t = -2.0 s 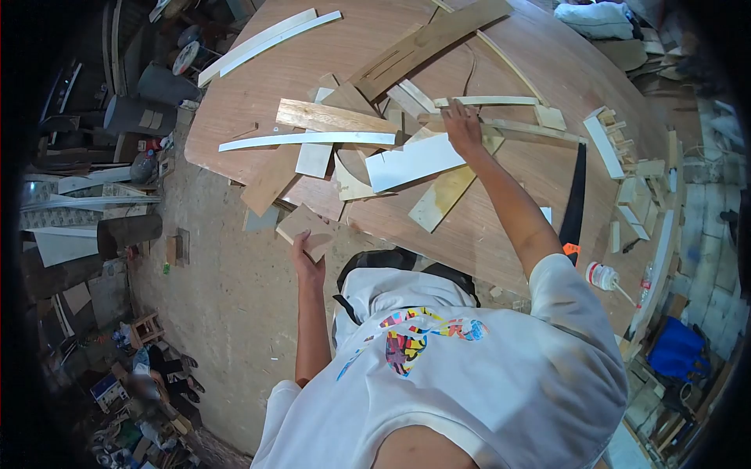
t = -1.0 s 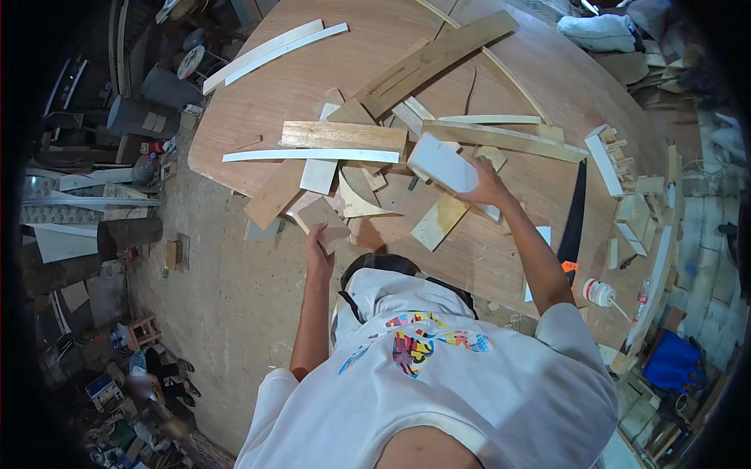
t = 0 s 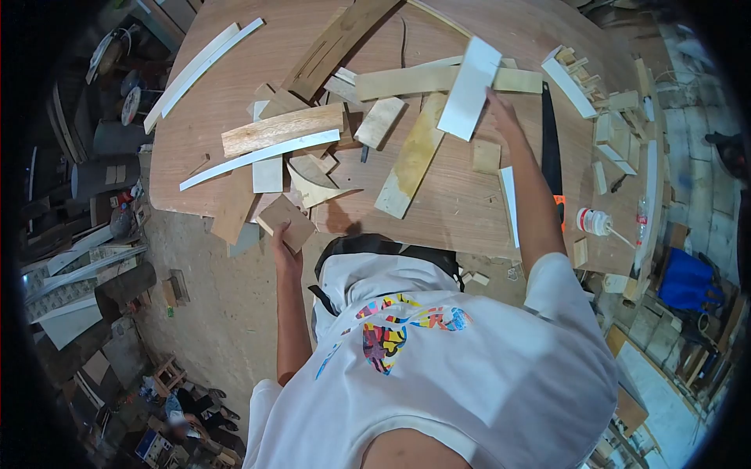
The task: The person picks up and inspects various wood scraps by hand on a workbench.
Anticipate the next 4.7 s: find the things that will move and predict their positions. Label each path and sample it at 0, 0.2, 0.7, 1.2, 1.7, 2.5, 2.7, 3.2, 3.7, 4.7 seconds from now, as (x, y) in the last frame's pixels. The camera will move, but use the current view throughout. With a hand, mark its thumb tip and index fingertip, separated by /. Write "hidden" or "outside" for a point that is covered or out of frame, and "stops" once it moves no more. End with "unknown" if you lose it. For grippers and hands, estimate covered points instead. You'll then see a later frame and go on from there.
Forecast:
small square wood block: (285, 222) (292, 213) (347, 177) (370, 180) (427, 180) (497, 176) (509, 181) (517, 193) stops
white rectangular board: (509, 206) (509, 206) (536, 217) (533, 218) (518, 205) stops
hand saw with orange handle: (552, 164) (552, 164) (552, 164) (552, 164) (557, 172) (549, 171) (549, 170) (588, 199) (623, 205) (634, 250)
left hand: (286, 222)/(287, 209) (293, 213)/(295, 200) (352, 177)/(353, 163) (375, 183)/(373, 168) (433, 182)/(428, 171) (504, 179)/(499, 173) (516, 184)/(509, 176) (524, 195)/(516, 185) (534, 197)/(528, 187) (531, 194)/(524, 189)
right hand: (487, 90)/(489, 100) (506, 157)/(521, 150) (501, 211)/(523, 199) (509, 210)/(538, 208) (544, 210)/(548, 206) (554, 221)/(563, 222) (550, 220)/(552, 219) (579, 239)/(577, 236) (611, 270)/(612, 253) (620, 288)/(616, 291)

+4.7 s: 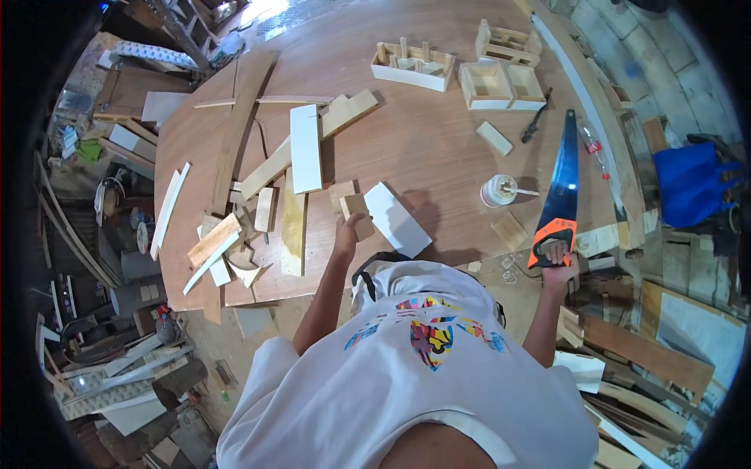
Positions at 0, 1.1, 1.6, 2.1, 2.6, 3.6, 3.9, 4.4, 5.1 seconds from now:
small square wood block: (357, 216) (351, 229) (341, 246) (313, 255) (296, 256) (355, 264) (357, 254) stops
wide white-faced board: (306, 148) (306, 148) (306, 148) (306, 148) (306, 148) (306, 148) (306, 148) (306, 149) (274, 144)
left hand: (360, 214)/(365, 210) (356, 228)/(359, 225) (348, 248)/(350, 243) (310, 254)/(317, 252) (289, 259)/(297, 255) (295, 261)/(275, 239) (287, 250)/(274, 233) (304, 183)/(297, 177) (264, 168)/(267, 166)
right hand: (569, 251)/(567, 257) (562, 230)/(558, 226) (549, 233)/(545, 230) (466, 235)/(468, 232) (306, 265)/(311, 256) (356, 272)/(362, 272) (361, 262)/(367, 260) (355, 259)/(361, 260) (357, 258)/(360, 261)

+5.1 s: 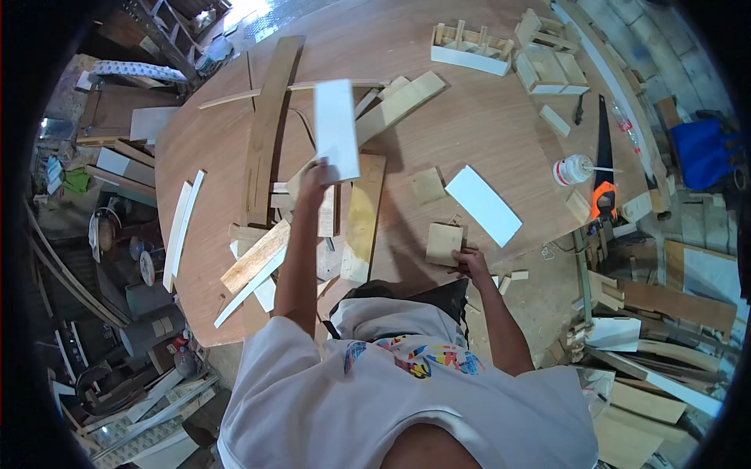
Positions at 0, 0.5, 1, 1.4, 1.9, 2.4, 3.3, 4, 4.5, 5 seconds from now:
small square wood block: (445, 245) (443, 243) (444, 243) (444, 243) (443, 245) (445, 242) (435, 242) (417, 248) (437, 232) (493, 196)
wide white-faced board: (336, 130) (221, 212) (227, 217) (230, 205) stops
orange-toned wood plank: (256, 256) (256, 256) (256, 256) (249, 266) (229, 260) (218, 269) stops
thin white strip: (250, 287) (250, 287) (250, 287) (250, 286) (238, 292) (236, 325) stops
wooden sanding block with reddish sandpaper: (251, 238) (251, 238) (251, 238) (251, 238) (251, 238) (270, 244) (290, 230) (473, 244) (527, 251) (548, 214)
left hand: (323, 160)/(324, 158) (222, 233)/(227, 229) (222, 236)/(230, 240) (292, 266)/(261, 234) (247, 253)/(222, 240) (246, 247)/(226, 251) (300, 252)/(291, 257) (441, 279)/(442, 262) (451, 247)/(421, 223) (497, 231)/(475, 177)
right hand: (454, 251)/(453, 254) (453, 251)/(452, 254) (454, 249)/(453, 253) (454, 249)/(453, 251) (454, 249)/(453, 250) (456, 248)/(455, 249) (441, 249)/(450, 251) (471, 245)/(456, 238) (525, 255)/(519, 254) (565, 223)/(549, 205)

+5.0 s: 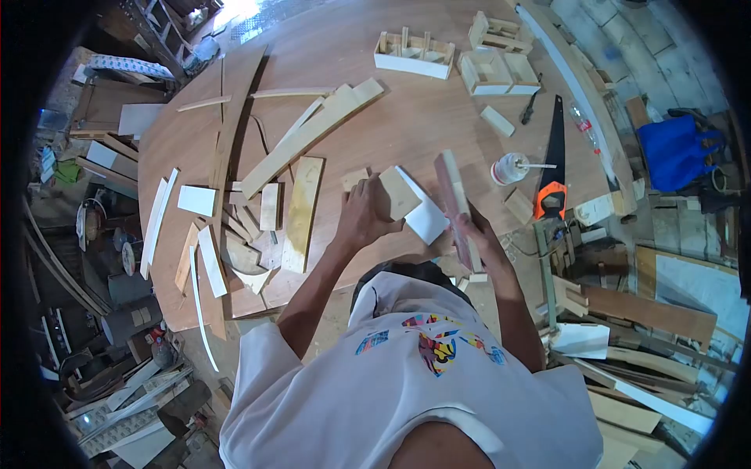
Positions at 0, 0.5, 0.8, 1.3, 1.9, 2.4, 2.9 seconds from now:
small square wood block: (397, 192) (391, 172) (374, 165) (363, 190) (334, 173) (367, 209) (325, 173)
wooden sanding block with reddish sandpaper: (458, 210) (429, 167) (402, 166) (376, 161) (362, 188) (361, 162) (347, 179)
left hand: (398, 224)/(376, 175) (402, 204)/(383, 139) (391, 206)/(366, 140) (370, 225)/(353, 164) (343, 205)/(313, 148) (377, 239)/(354, 178) (342, 198)/(306, 149)
right hand: (460, 216)/(453, 199) (428, 205)/(444, 154) (409, 207)/(425, 154) (375, 189)/(390, 141) (361, 211)/(373, 160) (361, 193)/(378, 140) (363, 216)/(367, 162)

